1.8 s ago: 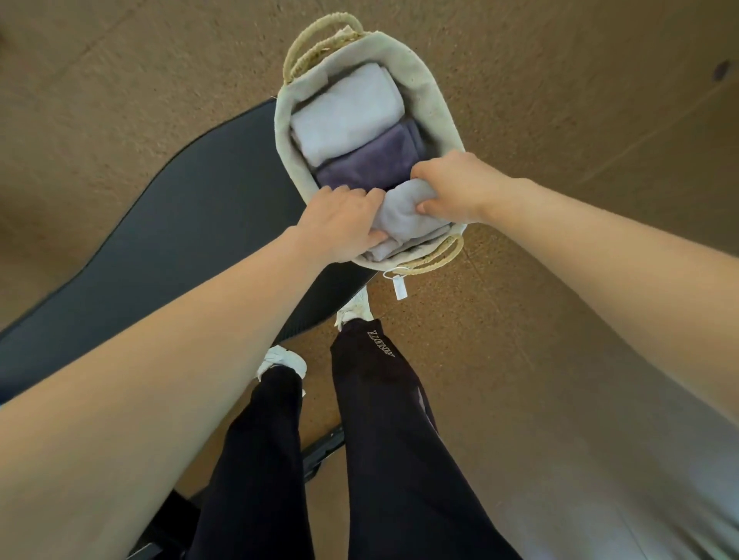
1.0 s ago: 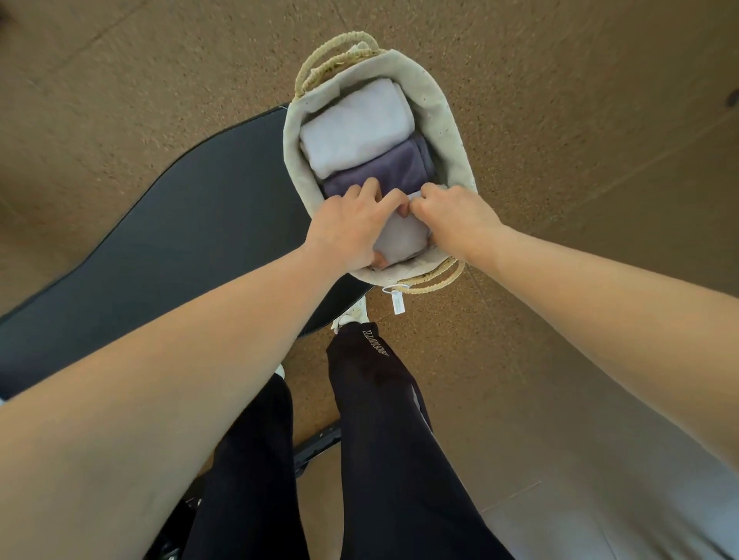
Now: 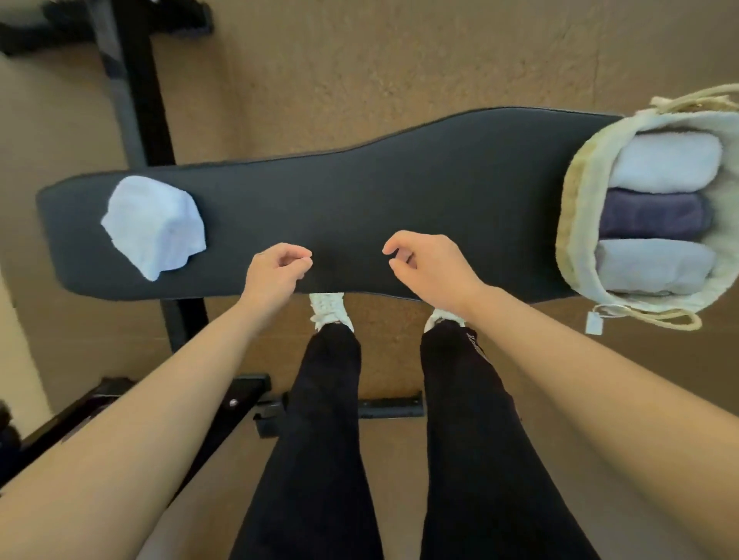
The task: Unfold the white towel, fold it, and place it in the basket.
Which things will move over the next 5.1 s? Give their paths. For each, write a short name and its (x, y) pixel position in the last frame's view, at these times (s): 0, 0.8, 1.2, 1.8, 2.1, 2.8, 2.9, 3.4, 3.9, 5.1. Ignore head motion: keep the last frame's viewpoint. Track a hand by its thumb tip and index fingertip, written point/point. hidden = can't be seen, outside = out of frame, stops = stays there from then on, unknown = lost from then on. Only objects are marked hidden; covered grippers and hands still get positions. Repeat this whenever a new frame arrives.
white towel: (155, 225) (204, 237) (210, 224) (254, 215) (284, 219) (359, 195) (357, 182) (361, 169) (419, 168) (342, 66)
left hand: (308, 260)/(312, 255) (173, 242)/(178, 245) (146, 213)/(166, 215) (184, 200)/(207, 215) (238, 225)/(245, 241) (253, 182)/(250, 179) (257, 154)/(255, 151) (338, 160)/(325, 157) (413, 126)/(414, 80) (234, 140)/(264, 129)
right hand: (397, 260)/(386, 253) (164, 246)/(160, 189) (175, 253)/(172, 232) (208, 214)/(218, 223) (297, 191)/(295, 198) (420, 132)/(415, 146) (440, 131)/(438, 138) (381, 127)/(377, 129) (443, 103)/(427, 94) (556, 127)/(527, 135)

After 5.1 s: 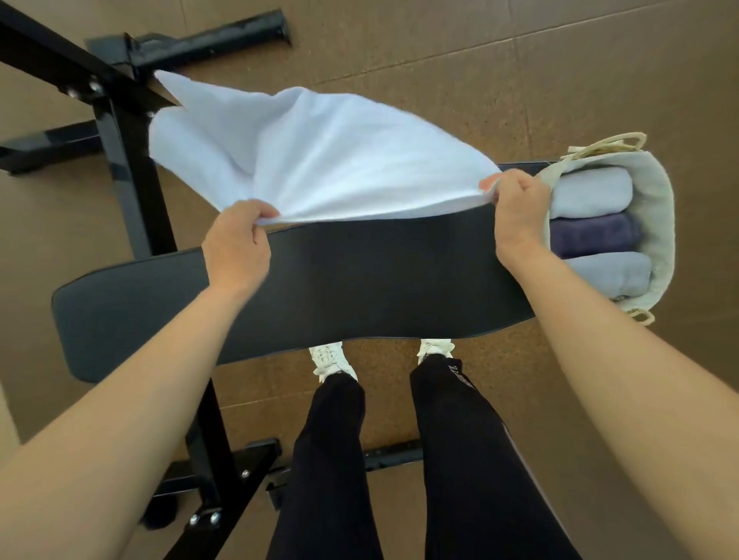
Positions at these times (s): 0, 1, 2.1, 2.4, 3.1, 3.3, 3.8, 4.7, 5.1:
white towel: (323, 156) (384, 244) (371, 266) (370, 269) (348, 276) (338, 277) (343, 278) (414, 261) (437, 253)
left hand: (246, 227)/(269, 215) (302, 301)/(310, 288) (302, 313)/(305, 303) (264, 319)/(243, 315) (251, 356)/(238, 349) (248, 349)/(238, 343) (239, 308)/(240, 286) (419, 217)/(423, 205) (498, 207)/(498, 195)
right hand: (498, 185)/(478, 193) (499, 324)/(499, 311) (376, 290)/(379, 255) (337, 344)/(322, 304) (306, 329)/(306, 309) (252, 332)/(259, 328) (258, 335)/(260, 329) (461, 312)/(457, 318) (513, 313)/(505, 318)

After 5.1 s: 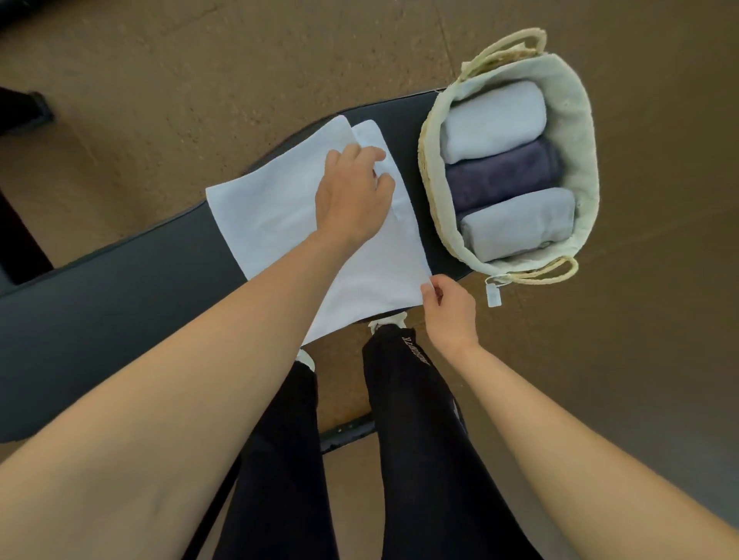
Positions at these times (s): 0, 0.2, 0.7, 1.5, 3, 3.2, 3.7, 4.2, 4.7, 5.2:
white towel: (323, 231) (332, 231) (325, 229) (317, 248) (320, 248) (325, 244) (359, 248) (370, 249) (355, 250) (354, 277)
left hand: (378, 163)/(380, 146) (400, 200)/(408, 172) (290, 323)/(259, 326) (235, 304)/(236, 299) (263, 275)/(252, 256) (278, 277)/(266, 239) (373, 280)/(365, 241) (374, 271)/(332, 231) (328, 247)/(333, 223) (309, 273)/(326, 272)
right hand: (428, 284)/(421, 290) (443, 286)/(440, 286) (418, 274)/(435, 261) (421, 279)/(413, 268) (337, 268)/(322, 229) (335, 265)/(319, 224) (389, 241)/(384, 213) (406, 242)/(419, 201) (384, 245)/(354, 196) (408, 269)/(390, 257)

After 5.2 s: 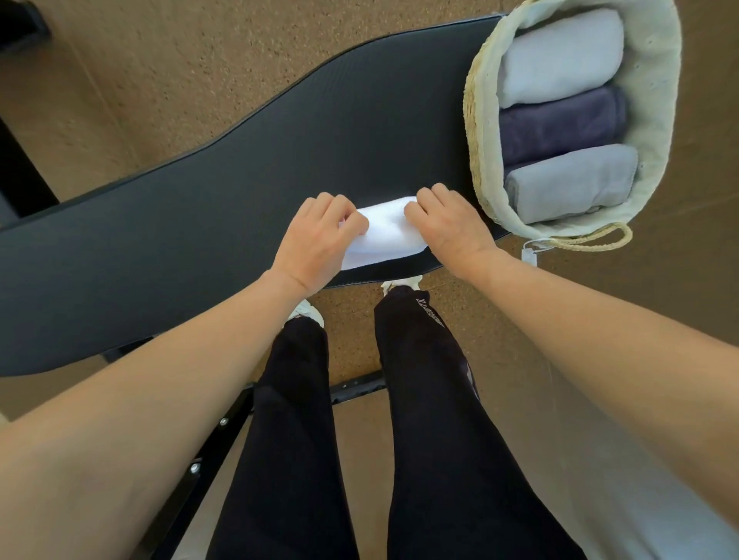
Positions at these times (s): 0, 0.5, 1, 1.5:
white towel: (381, 232) (376, 247) (382, 256) (591, 113)
left hand: (335, 224)/(352, 225) (356, 261)/(354, 261) (373, 278)/(353, 245) (566, 140)/(551, 77)
right hand: (437, 228)/(420, 213) (388, 244)/(400, 206) (404, 263)/(410, 232) (640, 101)/(653, 82)

